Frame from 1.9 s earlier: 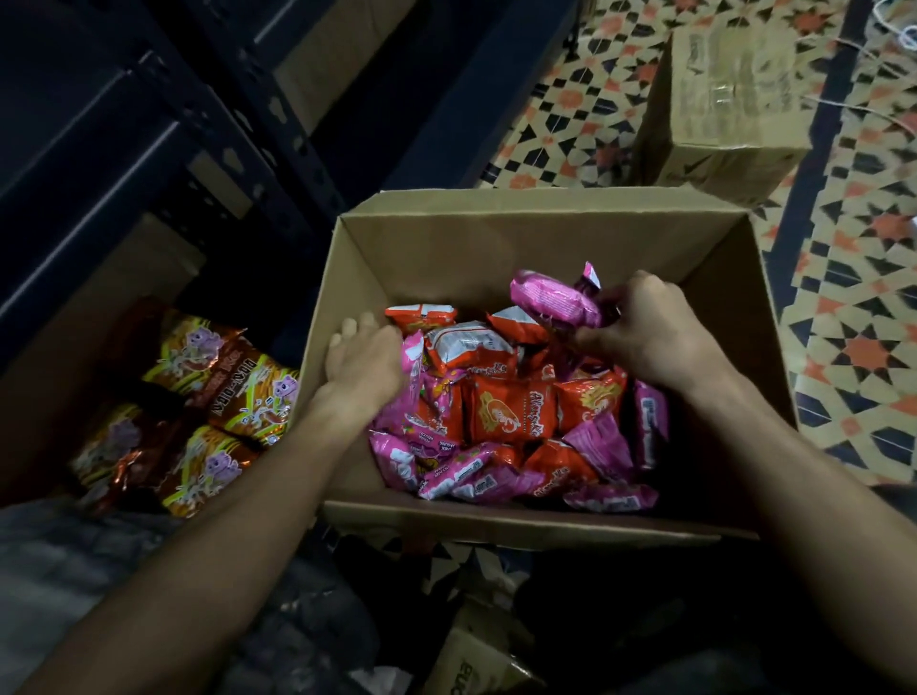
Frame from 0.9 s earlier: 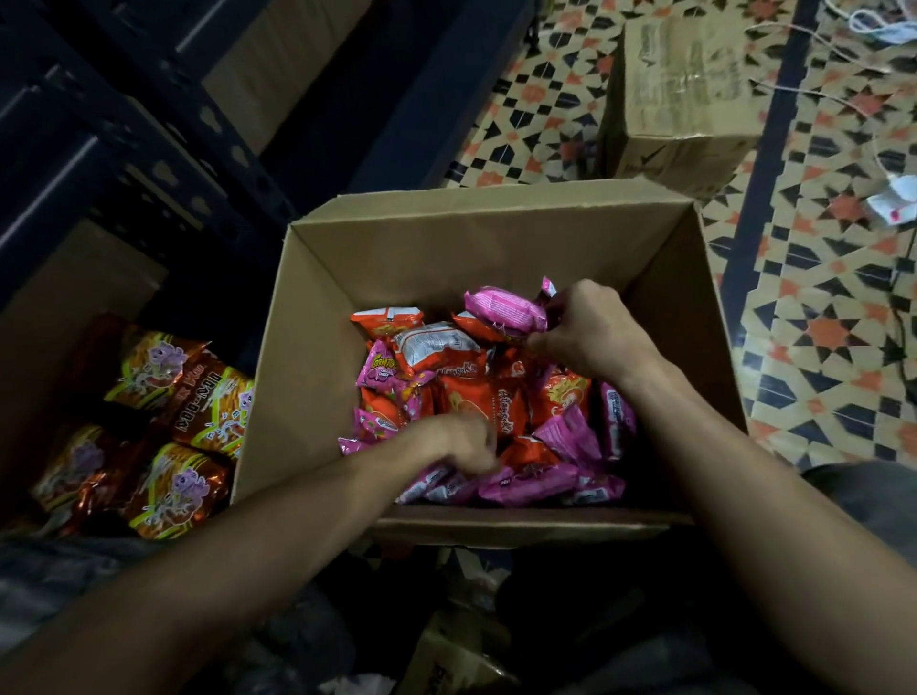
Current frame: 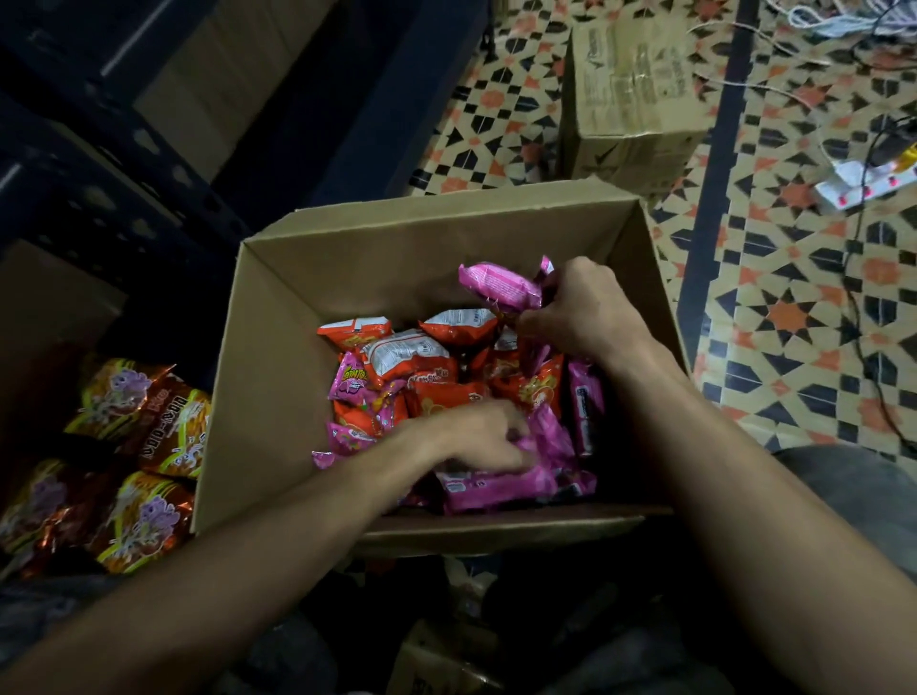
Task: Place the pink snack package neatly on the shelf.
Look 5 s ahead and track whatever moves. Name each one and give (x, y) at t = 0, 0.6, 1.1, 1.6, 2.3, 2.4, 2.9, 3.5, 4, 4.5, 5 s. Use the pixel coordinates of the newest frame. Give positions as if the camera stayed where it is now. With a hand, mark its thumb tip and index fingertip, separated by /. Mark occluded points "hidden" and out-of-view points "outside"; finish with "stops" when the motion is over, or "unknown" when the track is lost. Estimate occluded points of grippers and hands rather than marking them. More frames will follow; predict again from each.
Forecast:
pink Corntoz snack packet: (500, 284) (462, 305) (53, 189) hidden outside outside outside hidden hidden outside outside
pink Corntoz snack packet: (496, 487) (461, 476) (88, 491) hidden hidden hidden hidden hidden hidden hidden hidden
pink Corntoz snack packet: (524, 449) (491, 429) (259, 366) outside outside outside outside outside outside outside outside
left hand: (534, 459)/(515, 457) (492, 449)/(467, 452) (147, 394)/(176, 377) unknown
right hand: (522, 318)/(536, 305) (485, 342)/(492, 333) (130, 264)/(175, 246) unknown

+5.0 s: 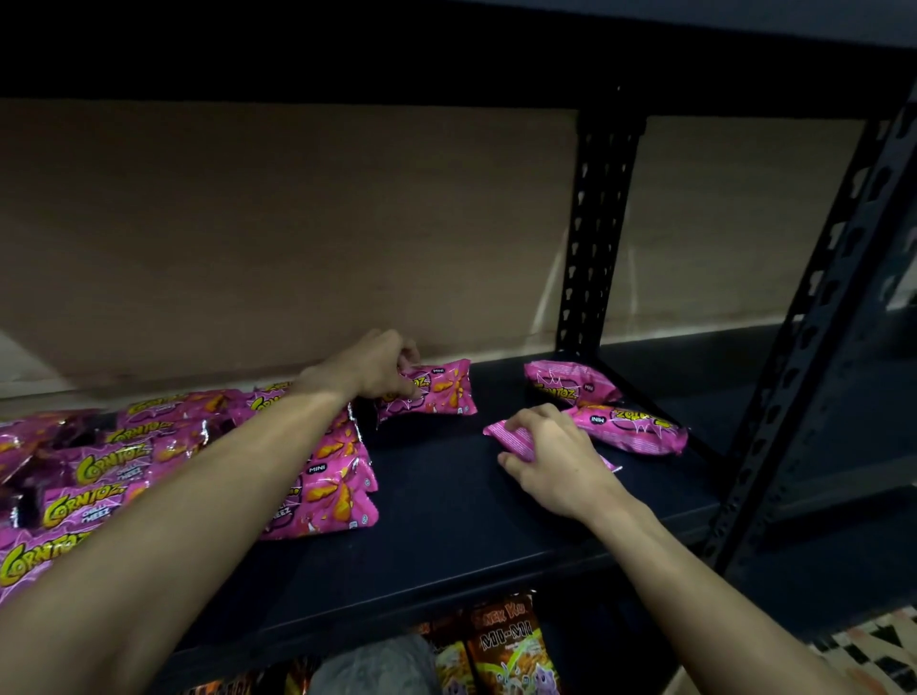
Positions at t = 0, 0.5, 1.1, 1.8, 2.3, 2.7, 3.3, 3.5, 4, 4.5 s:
pink Corntoz snack packet: (428, 390) (425, 396) (427, 410) (408, 448) stops
pink Corntoz snack packet: (516, 438) (518, 439) (531, 444) (526, 474) (482, 472) (444, 399) (442, 416) (441, 415) (441, 418) (442, 428)
left hand: (421, 396)/(415, 362) (422, 390)/(414, 364) (450, 403)/(443, 376) (496, 445)/(506, 412) (477, 448)/(479, 435) (437, 384)/(432, 368) (435, 397)/(435, 379) (434, 397)/(434, 379) (429, 392)/(428, 379) (456, 399)/(454, 384)
right hand: (499, 452)/(507, 421) (502, 455)/(508, 423) (543, 478)/(551, 433) (545, 440)/(537, 460) (539, 443)/(531, 469) (554, 481)/(546, 488) (553, 482)/(545, 488) (552, 481)/(545, 490) (550, 478)/(548, 492) (566, 464)/(562, 462)

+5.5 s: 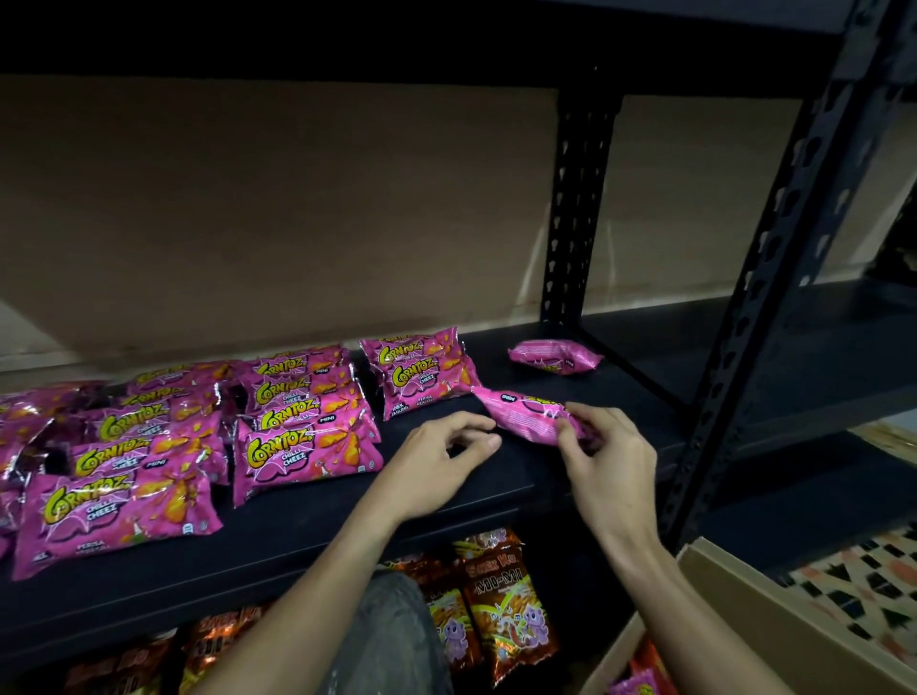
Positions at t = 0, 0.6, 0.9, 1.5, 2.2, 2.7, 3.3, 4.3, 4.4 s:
pink Corntoz snack packet: (530, 416) (477, 399) (455, 332) (459, 392) (452, 407) (453, 403) (451, 405) (439, 392) (439, 392)
left hand: (495, 440)/(498, 429) (486, 409)/(468, 417) (455, 342)/(431, 319) (455, 391)/(443, 358) (437, 391)/(435, 365) (438, 390)/(435, 367) (439, 387)/(432, 367) (476, 464)/(473, 437) (477, 464)/(474, 437)
right hand: (561, 422)/(563, 404) (500, 461)/(499, 430) (524, 443)/(519, 440) (526, 451)/(522, 444) (526, 451)/(521, 442) (526, 450)/(521, 442) (526, 450)/(519, 442) (571, 390)/(575, 356) (574, 387)/(575, 361)

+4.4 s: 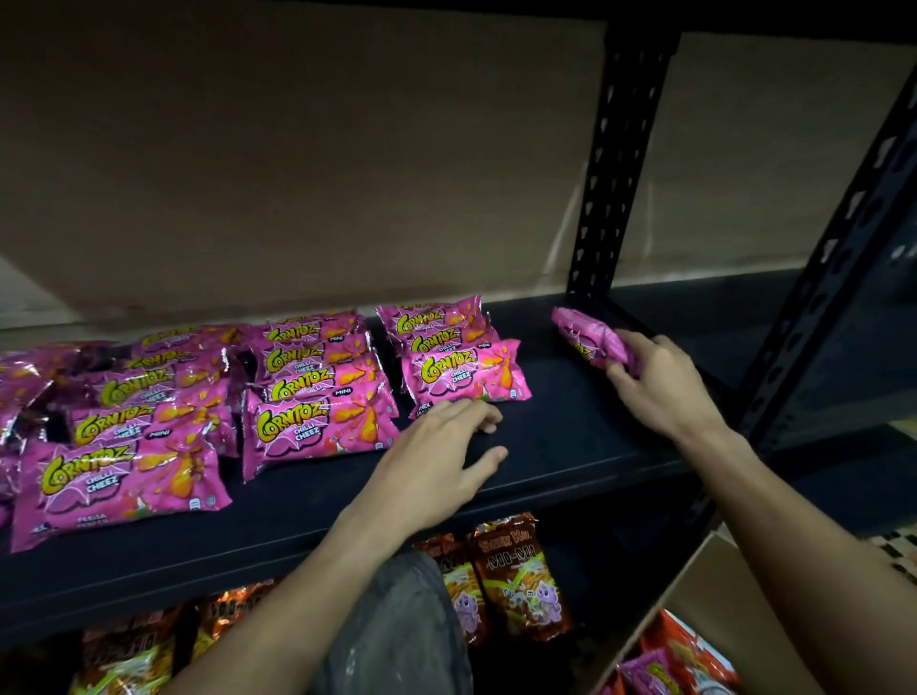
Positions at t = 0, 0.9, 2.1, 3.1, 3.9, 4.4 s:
pink Corntoz snack packet: (590, 338) (525, 422) (483, 387) (484, 390) (492, 393) (489, 415)
left hand: (507, 444)/(503, 415) (490, 416)/(468, 350) (460, 411)/(450, 335) (467, 410)/(451, 339) (497, 398)/(496, 359) outside/(766, 665)
right hand: (611, 364)/(613, 336) (558, 396)/(538, 403) (515, 372)/(517, 373) (498, 418)/(515, 385) (535, 426)/(553, 385) outside/(829, 684)

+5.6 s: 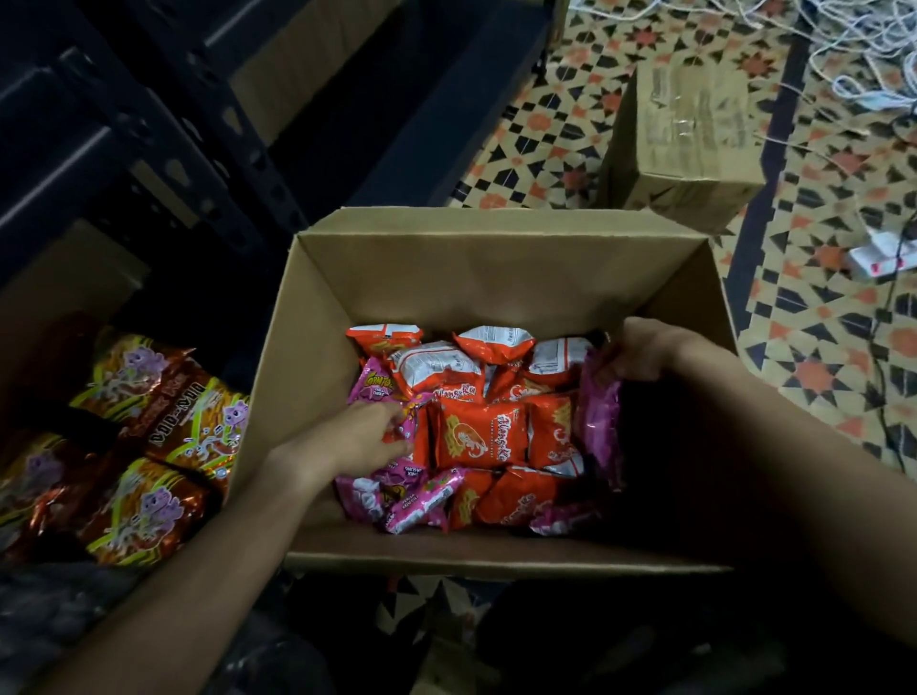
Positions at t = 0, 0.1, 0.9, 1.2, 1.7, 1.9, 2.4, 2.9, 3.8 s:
pink Corntoz snack packet: (426, 500) (426, 500) (430, 503) (435, 468) (417, 422) (416, 421) (409, 401) (373, 446) hidden
pink Corntoz snack packet: (374, 381) (374, 381) (374, 381) (374, 381) (370, 381) (374, 379) (368, 370) (351, 370) hidden
pink Corntoz snack packet: (596, 416) (595, 417) (540, 391) (506, 377) (499, 381) (500, 381) (497, 377) (467, 361) hidden
pink Corntoz snack packet: (609, 434) (606, 434) (557, 414) hidden hidden hidden hidden (479, 338) hidden
left hand: (413, 446)/(402, 415) (414, 444)/(403, 416) (441, 523)/(424, 482) (437, 479)/(419, 465) (430, 421)/(414, 403) (429, 417)/(412, 401) (419, 404)/(406, 387) (392, 438)/(383, 404) unknown
right hand: (590, 380)/(603, 371) (584, 375)/(603, 373) (532, 356)/(550, 343) (514, 356)/(523, 344) (512, 361)/(517, 343) (511, 359)/(515, 344) (507, 355)/(509, 338) (477, 353)/(477, 325) unknown

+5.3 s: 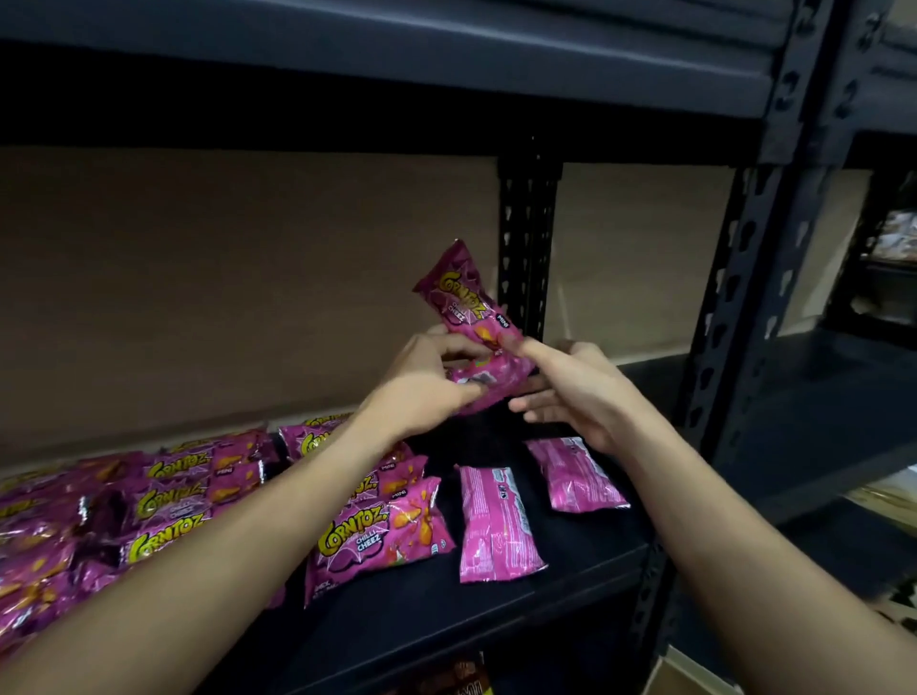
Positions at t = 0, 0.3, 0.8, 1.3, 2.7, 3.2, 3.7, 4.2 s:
pink Corntoz snack packet: (491, 381) (544, 391) (565, 404) (569, 403) (513, 403) (481, 385) (462, 415) (461, 422)
pink Corntoz snack packet: (463, 297) (451, 334) (504, 420) (476, 418) (427, 414) (427, 414) hidden hidden
left hand: (489, 387)/(490, 353) (469, 346)/(473, 359) (495, 407)/(491, 393) (505, 452)/(484, 443) (488, 395)/(494, 380) (462, 381)/(461, 378) (449, 408)/(445, 395) (441, 406)/(435, 397)
right hand: (501, 337)/(513, 366) (561, 363)/(580, 359) (569, 396)/(592, 371) (579, 407)/(596, 379) (557, 399)/(558, 357) (551, 434)/(547, 420) (547, 457)/(544, 443) (546, 461)/(548, 433)

